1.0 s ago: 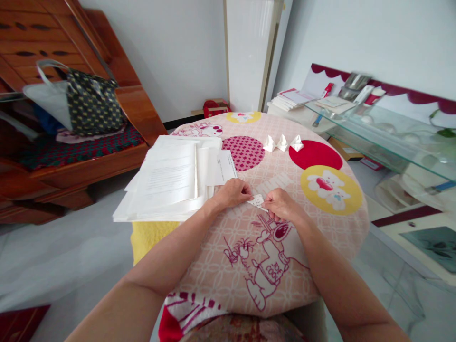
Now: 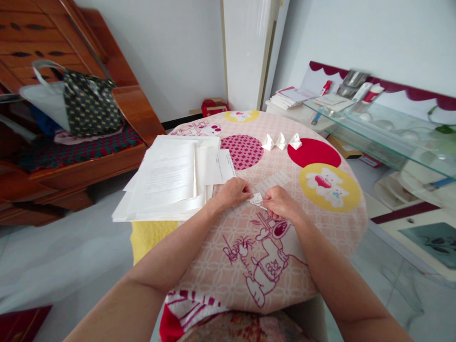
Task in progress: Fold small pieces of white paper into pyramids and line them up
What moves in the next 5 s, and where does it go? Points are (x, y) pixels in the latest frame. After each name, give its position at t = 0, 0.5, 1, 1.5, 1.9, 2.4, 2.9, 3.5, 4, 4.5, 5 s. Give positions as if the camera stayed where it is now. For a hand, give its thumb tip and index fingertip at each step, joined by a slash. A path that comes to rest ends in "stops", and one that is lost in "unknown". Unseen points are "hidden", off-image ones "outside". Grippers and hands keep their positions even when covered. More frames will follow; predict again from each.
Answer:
small folded white paper: (256, 199) (257, 199) (257, 198) (260, 200) (256, 199) (254, 197) (250, 197) (256, 189) (256, 183) (259, 180) (255, 189)
left hand: (250, 195)/(247, 198) (250, 198)/(254, 198) (251, 198)/(253, 198) (251, 198)/(254, 198) (251, 198)/(253, 198) (248, 200)/(252, 197) (240, 194)/(250, 193) (252, 193)/(247, 195) (260, 188)/(248, 195) (257, 181)/(248, 193) (256, 181)/(251, 188)
right hand: (263, 205)/(265, 209) (266, 204)/(260, 204) (258, 206)/(261, 205) (273, 212)/(275, 213) (257, 203)/(258, 202) (255, 203)/(258, 202) (256, 203)/(258, 202) (262, 191)/(265, 195) (261, 188)/(266, 197) (265, 185)/(267, 194) (260, 188)/(262, 197)

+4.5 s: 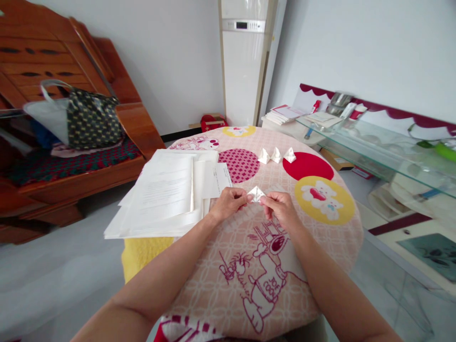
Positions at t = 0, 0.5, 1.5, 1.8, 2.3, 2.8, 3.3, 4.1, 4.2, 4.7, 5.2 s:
small folded white paper: (256, 194) (252, 203) (254, 196) (256, 195) (257, 202) (253, 205) (251, 205) (251, 204) (251, 202) (252, 201) (252, 196)
left hand: (254, 195)/(245, 207) (253, 195)/(248, 201) (252, 192)/(247, 197) (252, 192)/(249, 196) (254, 195)/(252, 199) (254, 198)/(254, 199) (252, 197)/(251, 200) (254, 196)/(249, 205) stops
right hand: (261, 198)/(264, 208) (257, 202)/(259, 210) (258, 197)/(256, 205) (257, 197)/(255, 203) (259, 206)/(250, 205) (260, 204)/(253, 207) (257, 198)/(257, 209) (254, 200)/(254, 210) (252, 203)/(253, 212) stops

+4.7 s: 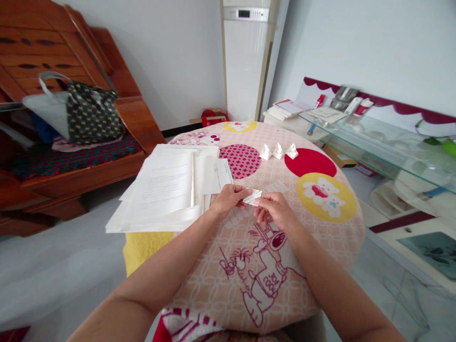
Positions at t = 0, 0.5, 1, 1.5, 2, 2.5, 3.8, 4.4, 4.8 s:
small folded white paper: (253, 198) (253, 193) (252, 194) (250, 198) (249, 199) (252, 201) (254, 209) stops
left hand: (256, 191)/(251, 200) (255, 193)/(248, 202) (254, 188)/(244, 201) (254, 189)/(245, 201) (252, 184)/(247, 199) (252, 193)/(241, 204) (246, 212)/(250, 210) (246, 204)/(246, 208) (244, 202)/(243, 207)
right hand: (253, 201)/(255, 209) (252, 201)/(255, 208) (255, 199)/(256, 209) (253, 203)/(255, 212) (251, 203)/(253, 212) (253, 205)/(256, 214) (259, 213)/(258, 215) (261, 206)/(261, 210) (260, 203)/(260, 207)

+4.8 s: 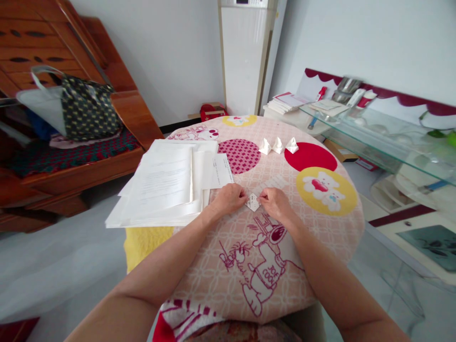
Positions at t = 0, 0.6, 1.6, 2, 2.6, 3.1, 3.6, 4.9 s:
small folded white paper: (253, 202) (254, 202) (257, 193) (258, 196) (259, 196) (261, 194) (259, 197) (256, 187)
left hand: (244, 197)/(243, 201) (248, 197)/(246, 198) (255, 191)/(250, 192) (256, 192)/(252, 194) (260, 194)/(256, 198) (260, 192)/(250, 202) (262, 196)/(255, 201) (249, 189)/(250, 188)
right hand: (259, 198)/(259, 201) (260, 198)/(259, 200) (263, 191)/(265, 194) (261, 192)/(261, 200) (260, 191)/(262, 199) (261, 189)/(262, 196) (259, 191)/(263, 200) (263, 190)/(261, 193)

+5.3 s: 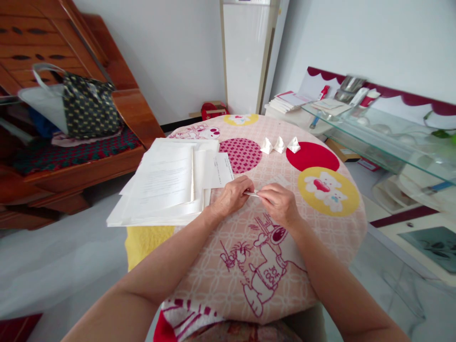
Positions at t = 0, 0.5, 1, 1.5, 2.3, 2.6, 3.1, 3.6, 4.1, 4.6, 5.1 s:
small folded white paper: (253, 195) (252, 204) (252, 204) (251, 201) (252, 200) (251, 200) (253, 200) (256, 188) (257, 189) (256, 191) (259, 192)
left hand: (245, 193)/(251, 195) (243, 206)/(245, 207) (245, 206)/(245, 211) (246, 201)/(247, 205) (245, 198)/(244, 201) (245, 198)/(244, 201) (247, 201)/(246, 202) (255, 190)/(248, 191) (255, 191)/(248, 191) (256, 192)/(249, 193) (257, 197)/(254, 203)
right hand: (262, 195)/(255, 200) (256, 209)/(259, 217) (256, 209)/(259, 217) (257, 202)/(257, 208) (257, 200)/(258, 203) (257, 199)/(257, 203) (257, 200)/(257, 203) (260, 190)/(261, 196) stops

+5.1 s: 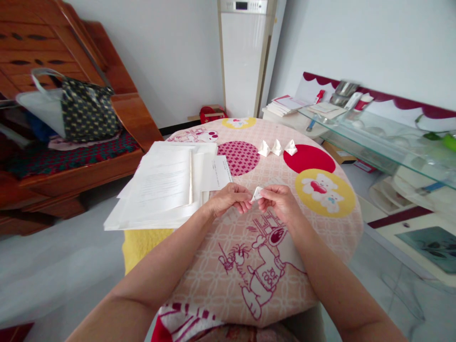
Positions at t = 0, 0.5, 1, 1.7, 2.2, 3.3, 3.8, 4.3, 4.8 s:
left hand: (254, 199)/(251, 205) (254, 208)/(250, 210) (254, 199)/(253, 203) (256, 196)/(249, 199) (261, 193)/(245, 204) (259, 191)/(245, 205) (260, 192)/(251, 205) (255, 191)/(248, 199) (253, 186)/(251, 196)

